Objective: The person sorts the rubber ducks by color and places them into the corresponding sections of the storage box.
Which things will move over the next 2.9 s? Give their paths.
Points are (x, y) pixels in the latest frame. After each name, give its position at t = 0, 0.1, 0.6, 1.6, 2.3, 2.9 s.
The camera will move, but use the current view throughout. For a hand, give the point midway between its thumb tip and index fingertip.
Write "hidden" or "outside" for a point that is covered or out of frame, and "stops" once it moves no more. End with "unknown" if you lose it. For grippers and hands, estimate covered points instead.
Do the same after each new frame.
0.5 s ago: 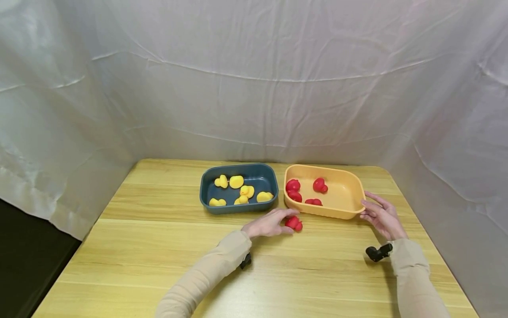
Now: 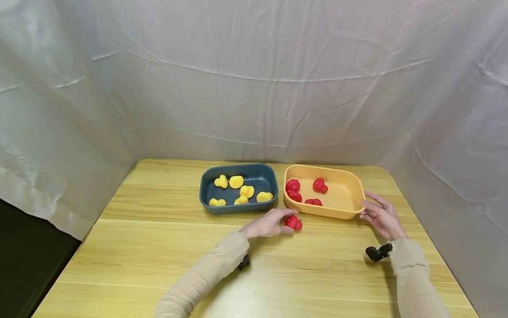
red rubber duck: (294, 223) (294, 223) (295, 218) (308, 200) (320, 192) hidden
left hand: (298, 222) (298, 222) (300, 219) (313, 201) (324, 195) unknown

